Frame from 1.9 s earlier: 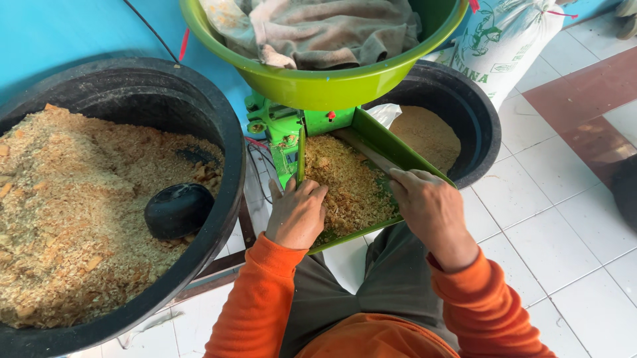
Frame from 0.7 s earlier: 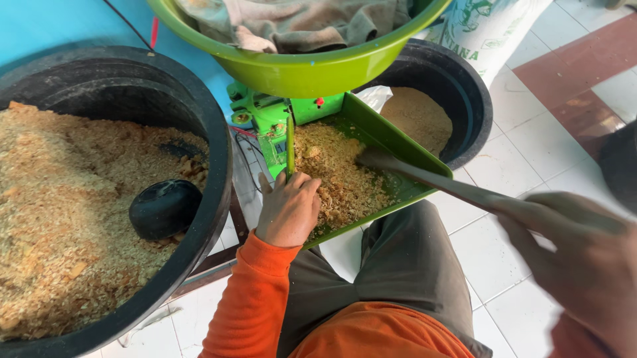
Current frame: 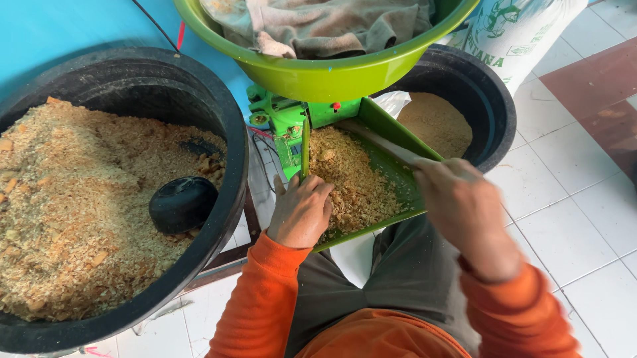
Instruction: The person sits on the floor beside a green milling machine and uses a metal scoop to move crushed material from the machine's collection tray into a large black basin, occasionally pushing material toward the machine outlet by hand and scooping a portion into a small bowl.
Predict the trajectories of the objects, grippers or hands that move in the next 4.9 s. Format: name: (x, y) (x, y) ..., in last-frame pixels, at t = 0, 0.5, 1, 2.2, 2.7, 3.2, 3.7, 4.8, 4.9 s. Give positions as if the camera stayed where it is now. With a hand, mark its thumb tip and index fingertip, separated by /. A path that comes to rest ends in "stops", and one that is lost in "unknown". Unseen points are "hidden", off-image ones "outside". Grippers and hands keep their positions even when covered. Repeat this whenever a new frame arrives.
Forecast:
long wooden spatula: (400, 152) (392, 169) (374, 166) (398, 154) (459, 180) (415, 163) (411, 165) (465, 177) (472, 180)
left hand: (326, 201)/(329, 188) (326, 200)/(330, 188) (325, 200)/(327, 190) (325, 173)/(327, 164) (334, 138)/(331, 135) (323, 195)/(325, 186) (324, 194)/(324, 189) (332, 172)/(335, 168) (334, 164)/(337, 165)
right hand: (423, 175)/(422, 165) (420, 192)/(418, 179) (399, 200)/(394, 180) (416, 174)/(412, 162) (510, 219)/(506, 202) (457, 191)/(452, 175) (447, 189)/(442, 173) (509, 202)/(522, 198) (535, 207)/(559, 208)

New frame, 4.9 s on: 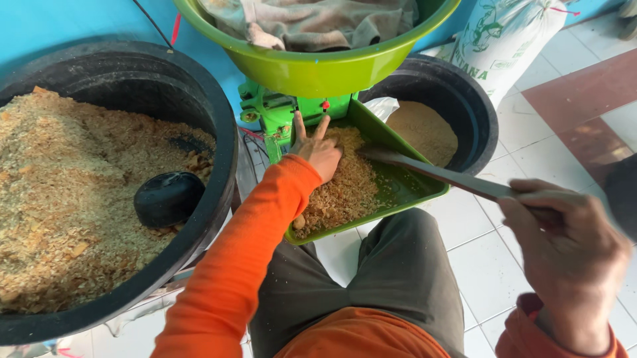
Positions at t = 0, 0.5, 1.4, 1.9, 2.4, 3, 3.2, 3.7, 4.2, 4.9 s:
long wooden spatula: (450, 177) (393, 158) (386, 174) (389, 164) (449, 179) (412, 158) (419, 159) (412, 163) (396, 155) (389, 166)
left hand: (322, 163)/(325, 164) (299, 200)/(302, 196) (300, 188)/(302, 186) (306, 158)/(306, 153) (330, 150)/(334, 139) (320, 154)/(328, 153) (327, 147)/(330, 147) (328, 195)/(327, 189) (311, 206)/(319, 207) (309, 204)/(318, 206)
right hand: (506, 202)/(527, 203) (414, 187)/(420, 180) (417, 201)/(427, 192) (405, 192)/(410, 183) (481, 212)/(498, 204) (422, 180)/(434, 174) (444, 186)/(455, 181) (437, 188)/(448, 183) (420, 184)/(428, 179) (403, 192)/(411, 184)

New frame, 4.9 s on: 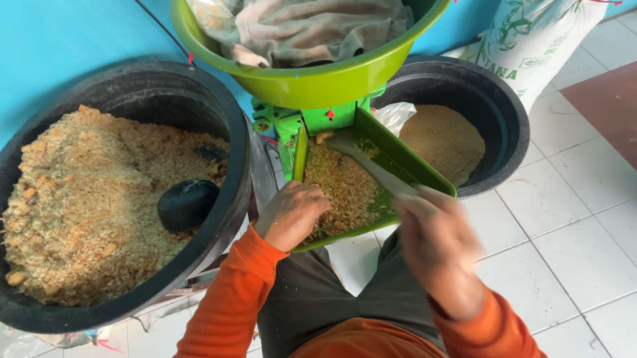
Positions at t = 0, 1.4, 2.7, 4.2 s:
long wooden spatula: (381, 175) (434, 185) (418, 179) (363, 179)
left hand: (313, 212)/(323, 213) (337, 214)/(339, 214) (336, 193)/(330, 188) (350, 220)/(353, 204)
right hand: (398, 201)/(402, 193) (491, 214)/(498, 209) (452, 212)/(467, 210) (390, 207)/(396, 203)

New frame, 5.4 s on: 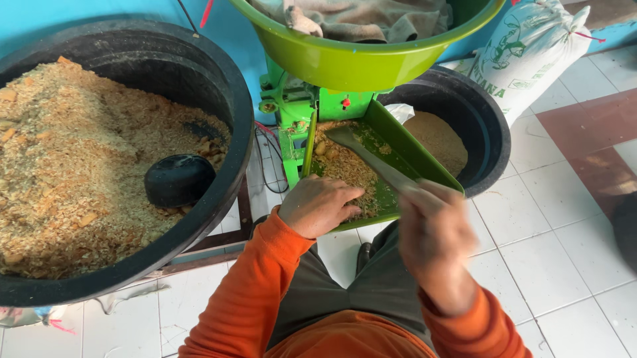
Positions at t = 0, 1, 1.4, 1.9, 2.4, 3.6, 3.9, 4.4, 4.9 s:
long wooden spatula: (383, 169) (483, 189) (366, 90) (271, 85) (283, 83) (243, 110) (262, 110) (272, 136) (268, 140)
left hand: (357, 212)/(360, 193) (380, 170)/(390, 142) (368, 152)/(367, 145) (323, 147)/(323, 135) (326, 144)/(326, 132) (317, 152)/(319, 141) (318, 158)/(322, 148) (316, 163)/(316, 153) (317, 159)/(317, 150)
right hand: (398, 186)/(405, 182) (582, 216)/(593, 208) (444, 181)/(416, 164) (343, 200)/(308, 222) (363, 200)/(345, 198) (385, 188)/(379, 214) (381, 183)/(379, 173) (363, 196)/(357, 179) (364, 161)/(366, 144)

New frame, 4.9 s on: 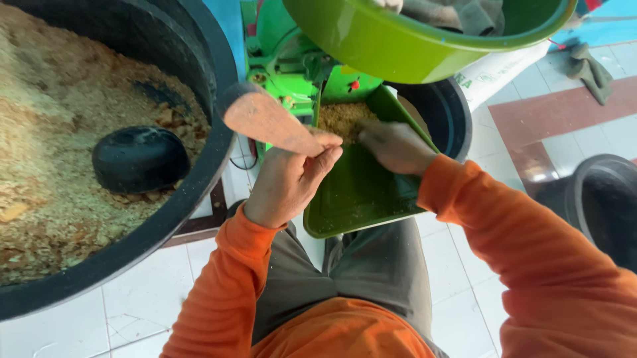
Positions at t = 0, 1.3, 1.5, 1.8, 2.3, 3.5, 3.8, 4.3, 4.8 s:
long wooden spatula: (279, 126) (450, 189) (469, 187) (455, 167) (440, 154) (454, 169) (431, 162) stops
left hand: (337, 153)/(336, 142) (391, 183)/(399, 166) (350, 168)/(344, 165) (321, 165)/(320, 165) (330, 156)/(325, 150) (333, 145)/(334, 132) (330, 148)/(331, 142) (327, 155)/(326, 144) (328, 161)/(328, 149)
right hand: (363, 150)/(364, 130) (509, 222)/(544, 209) (510, 202)/(543, 204) (478, 183)/(504, 181) (456, 176)/(478, 173) (489, 200)/(506, 200) (471, 200)/(488, 200) (447, 188)/(461, 185) (454, 202)/(466, 199)

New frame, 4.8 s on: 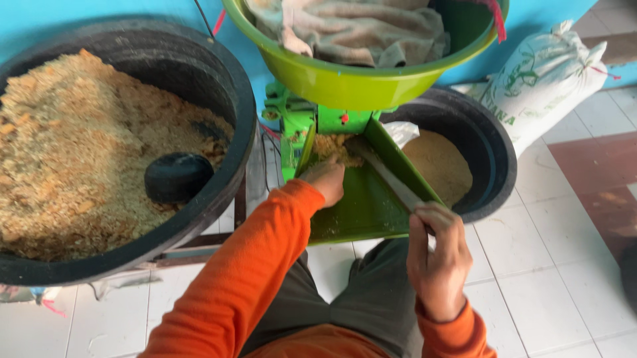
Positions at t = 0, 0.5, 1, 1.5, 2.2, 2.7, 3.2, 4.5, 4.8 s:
long wooden spatula: (393, 182) (388, 205) (358, 194) (400, 215) (394, 185) (355, 181) (412, 191) (378, 179) (378, 170)
left hand: (333, 187)/(336, 177) (331, 210)/(332, 197) (333, 208)/(333, 200) (335, 211)/(333, 209) (339, 206)/(336, 202) (313, 204)/(318, 185) (335, 183)/(332, 180) (337, 208)/(342, 192) (335, 197)/(342, 176)
right hand: (422, 224)/(430, 220) (416, 241)/(432, 236) (375, 238)/(388, 234) (434, 243)/(447, 243) (430, 226)/(439, 221) (376, 219)/(385, 215) (451, 240)/(465, 240) (417, 215)/(423, 208) (419, 210)/(423, 205)

